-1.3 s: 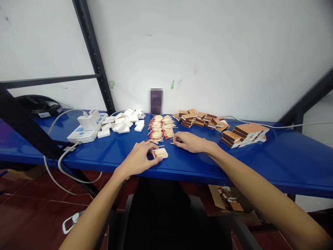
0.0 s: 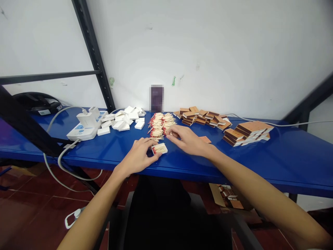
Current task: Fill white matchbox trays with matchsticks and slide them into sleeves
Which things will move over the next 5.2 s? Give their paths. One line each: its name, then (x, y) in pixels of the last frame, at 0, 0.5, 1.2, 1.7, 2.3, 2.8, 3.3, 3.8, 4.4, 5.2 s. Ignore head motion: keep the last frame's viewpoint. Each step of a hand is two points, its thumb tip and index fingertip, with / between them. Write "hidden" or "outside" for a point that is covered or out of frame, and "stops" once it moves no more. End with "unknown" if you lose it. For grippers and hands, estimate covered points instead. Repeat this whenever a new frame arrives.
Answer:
white matchbox tray: (160, 149) (156, 156) (148, 158) (153, 157) (153, 156) (154, 154) (155, 152) (153, 146) (153, 149) (152, 145)
red-tipped matchstick: hidden (159, 143) (152, 143) (155, 146) (158, 147) hidden hidden hidden hidden hidden
left hand: (161, 152)/(160, 148) (157, 161)/(154, 155) (147, 164)/(149, 156) (151, 163)/(152, 155) (152, 163)/(153, 154) (155, 159)/(153, 153) (156, 157)/(154, 153) (154, 152)/(153, 142) (154, 153)/(155, 145) (152, 146)/(155, 144)
right hand: (168, 137)/(168, 140) (163, 143)/(164, 144) (155, 145)/(157, 147) (161, 147)/(161, 148) (166, 148)/(166, 149) (167, 147)/(167, 147) (176, 137)/(174, 136) (177, 136)/(175, 137) (175, 140)/(178, 143) (177, 133)/(177, 134)

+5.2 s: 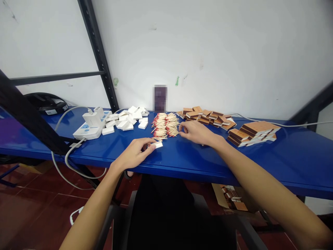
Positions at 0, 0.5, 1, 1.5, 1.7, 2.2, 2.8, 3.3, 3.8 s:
white matchbox tray: (156, 144) (157, 146) (158, 148) (158, 148) (158, 148) (158, 150) stops
red-tipped matchstick: hidden hidden (182, 140) (174, 140) (160, 146) hidden hidden hidden hidden
red-tipped matchstick: hidden hidden hidden hidden hidden hidden (171, 141) (158, 148) hidden
left hand: (157, 146)/(159, 144) (159, 150)/(161, 142) (159, 151)/(160, 141) (159, 152)/(159, 144) (160, 152)/(158, 146) (159, 154)/(159, 146) (159, 155)/(159, 147) (161, 157)/(158, 149) (161, 158)/(159, 148)
right hand: (181, 133)/(180, 133) (177, 135)/(178, 137) (184, 136)/(180, 137) (178, 140)/(179, 142) (165, 145)/(165, 145) (177, 137)/(175, 136) (175, 140)/(176, 142) (160, 151)/(161, 151) (161, 148)/(162, 150)

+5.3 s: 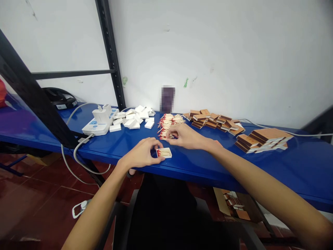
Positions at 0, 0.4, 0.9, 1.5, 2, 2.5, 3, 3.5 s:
red-tipped matchstick: hidden hidden (166, 141) (167, 146) (170, 147) (168, 143) hidden hidden
right hand: (168, 141)/(167, 142) (172, 142)/(171, 144) (169, 141)/(169, 144) (173, 145)/(172, 148) (175, 146)/(176, 149) (171, 145)/(173, 148) (168, 136)/(168, 134) (172, 134)/(173, 136)

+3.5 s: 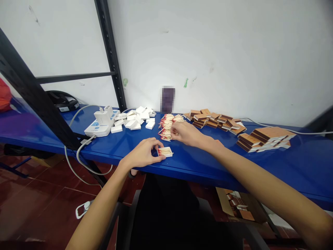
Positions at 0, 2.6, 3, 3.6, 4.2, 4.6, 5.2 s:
brown matchbox sleeve: (219, 142) (219, 142) (219, 142) (219, 142) (219, 142) (211, 144) (175, 153)
right hand: (173, 134)/(174, 137) (171, 152)/(171, 154) (168, 152)/(169, 153) (167, 150)/(165, 150) (186, 145)/(181, 140) (211, 150)/(203, 145) (172, 161)/(169, 150)

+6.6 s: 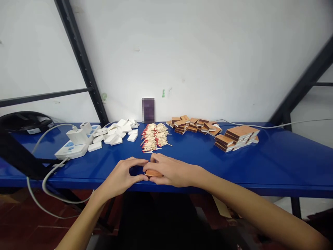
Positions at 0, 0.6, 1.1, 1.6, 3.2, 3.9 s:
brown matchbox sleeve: (153, 173) (156, 171) (151, 173) (225, 128) hidden hidden
white matchbox tray: (133, 138) (133, 138) (133, 138) (133, 138) (133, 138) (131, 159)
left hand: (150, 177)/(151, 163) (151, 180)/(151, 171) (148, 177)/(151, 160) (150, 173)/(150, 161) (128, 140)/(129, 133) (132, 159)/(133, 157)
right hand: (151, 181)/(145, 174) (154, 182)/(153, 169) (150, 181)/(145, 175) (215, 132)/(212, 126) (188, 125)/(181, 117) (184, 135)/(181, 133)

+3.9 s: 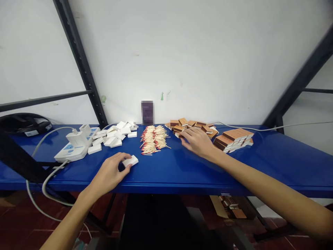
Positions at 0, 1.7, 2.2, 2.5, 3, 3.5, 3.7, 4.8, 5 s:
white matchbox tray: (131, 162) (150, 168) stops
brown matchbox sleeve: (183, 137) (186, 143) stops
left hand: (132, 162)/(132, 159) (147, 164)/(147, 154) unknown
right hand: (182, 138)/(179, 135) (159, 152)/(156, 152) (159, 149)/(153, 151) (160, 147)/(152, 150) (154, 148)/(153, 150) (156, 152)/(155, 154) (154, 153)/(154, 155) (160, 149)/(158, 151) (158, 151)/(159, 152)

